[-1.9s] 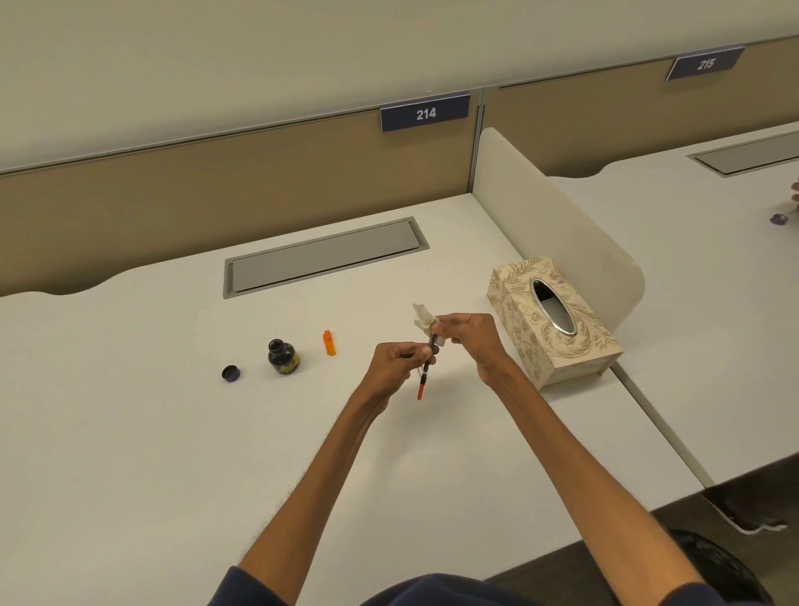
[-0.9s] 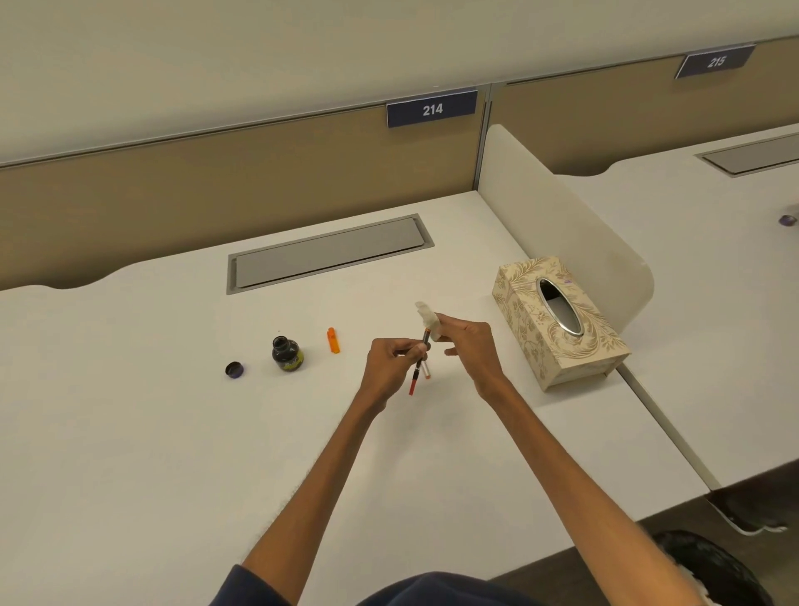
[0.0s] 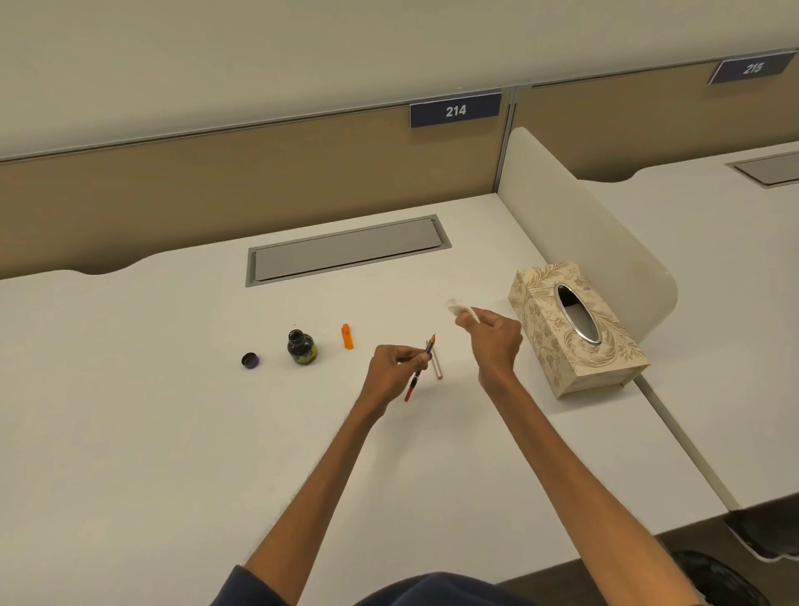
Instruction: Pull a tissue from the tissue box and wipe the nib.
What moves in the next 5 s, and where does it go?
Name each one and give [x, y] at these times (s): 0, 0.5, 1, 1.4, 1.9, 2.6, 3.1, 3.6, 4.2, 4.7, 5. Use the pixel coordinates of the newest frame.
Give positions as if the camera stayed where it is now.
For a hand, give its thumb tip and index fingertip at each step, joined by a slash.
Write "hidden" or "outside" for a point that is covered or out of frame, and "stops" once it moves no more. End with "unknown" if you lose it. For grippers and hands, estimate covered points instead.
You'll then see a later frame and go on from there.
small white tissue: [459, 310] [459, 333] [433, 349] [432, 345] [429, 342] [407, 344] [394, 339] [364, 324] [372, 329] [373, 333] [379, 336]
fountain pen nib section with ink converter: [421, 366] [417, 353] [418, 350] [418, 347] [421, 340] [401, 348] [390, 344] [363, 328] [373, 329] [375, 331] [380, 335]
clear pen barrel: [437, 364] [437, 364] [437, 364] [437, 364] [437, 364] [437, 364] [427, 356] [393, 375] [396, 362] stops
left hand: [425, 355]/[430, 360] [418, 343]/[429, 346] [417, 338]/[428, 339] [418, 335]/[426, 334] [422, 331]/[429, 332] [402, 336]/[407, 342] [389, 333]/[394, 337] [357, 316]/[355, 321] [370, 316]/[358, 325] [372, 322]/[361, 329] [376, 323]/[364, 328]
right hand: [460, 317]/[464, 311] [462, 335]/[454, 328] [457, 339]/[428, 336] [437, 333]/[451, 311] [429, 341]/[438, 330] [440, 340]/[438, 335] [440, 371]/[441, 372] [412, 393]/[412, 392] [412, 376]/[414, 379] [419, 375]/[421, 377] [419, 374]/[421, 375]

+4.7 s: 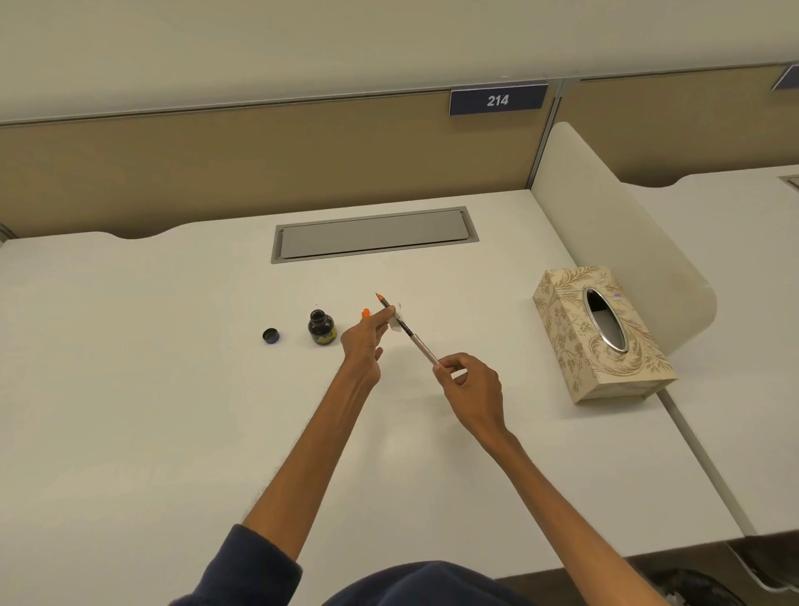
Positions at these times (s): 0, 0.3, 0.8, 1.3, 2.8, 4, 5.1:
small white tissue: [396, 320] [401, 324] [410, 333] stops
left hand: [396, 309]/[383, 315] [400, 311]/[387, 314] [404, 318]/[389, 320] [410, 325]/[409, 330] [404, 323]/[398, 324] [404, 324]/[401, 327] [406, 329]/[406, 330]
right hand: [438, 367]/[440, 368] [438, 365]/[440, 367] [441, 357]/[442, 355] [435, 361]/[436, 360] [440, 346]/[436, 351] stops

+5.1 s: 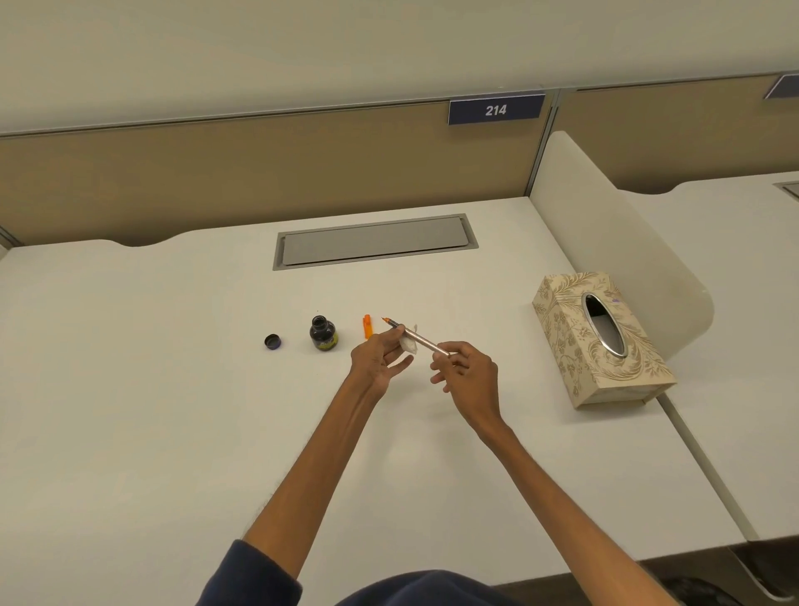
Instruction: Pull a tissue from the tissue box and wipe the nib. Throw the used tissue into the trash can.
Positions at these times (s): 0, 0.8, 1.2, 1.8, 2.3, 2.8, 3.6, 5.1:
small white tissue: [408, 342] [410, 344] [409, 345] [411, 344] [411, 343] [413, 340] [412, 344] [390, 350]
fountain pen nib section with ink converter: [402, 330] [401, 332] [401, 331] [402, 330] [401, 328] [404, 326] [404, 328] [433, 328]
left hand: [407, 334]/[407, 335] [405, 333]/[404, 335] [404, 333]/[403, 335] [406, 333]/[406, 334] [406, 331]/[406, 332] [407, 328]/[411, 330] [408, 325]/[414, 332] [384, 351]/[378, 340]
right hand: [439, 354]/[438, 352] [443, 343]/[441, 357] [441, 346]/[439, 357] [435, 352]/[439, 353] [436, 349]/[439, 349] [438, 349]/[440, 354] [435, 359]/[428, 367] [436, 350]/[435, 351]

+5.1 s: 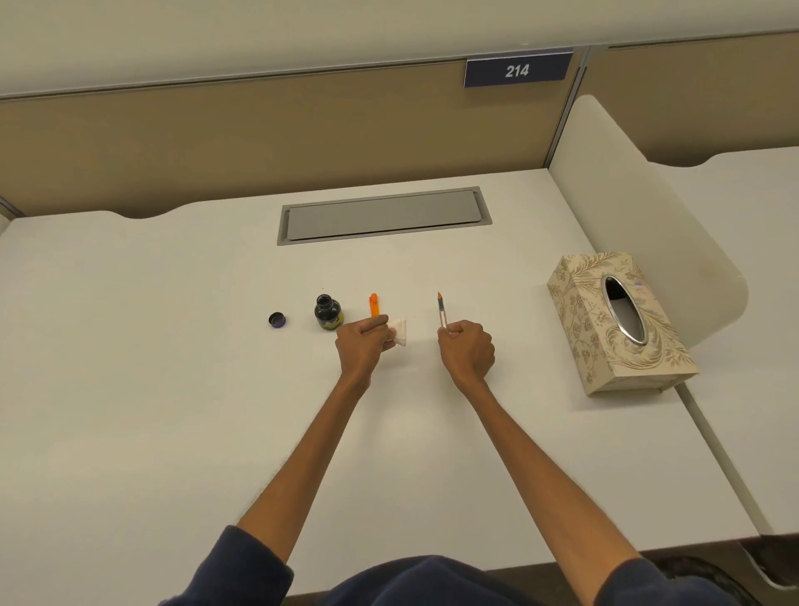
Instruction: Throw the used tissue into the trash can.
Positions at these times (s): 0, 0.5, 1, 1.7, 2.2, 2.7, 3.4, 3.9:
small white tissue: [397, 332] [395, 336] [400, 333] [386, 320] [256, 373] [0, 563] outside outside
left hand: [390, 333]/[385, 322] [389, 338]/[383, 326] [393, 335]/[387, 324] [378, 328]/[376, 315] [251, 386]/[258, 382] outside/[17, 548] outside outside
right hand: [445, 333]/[444, 333] [438, 336]/[439, 335] [434, 335]/[448, 333] [385, 324]/[388, 306] [259, 373]/[259, 366] [1, 569]/[6, 556] outside outside

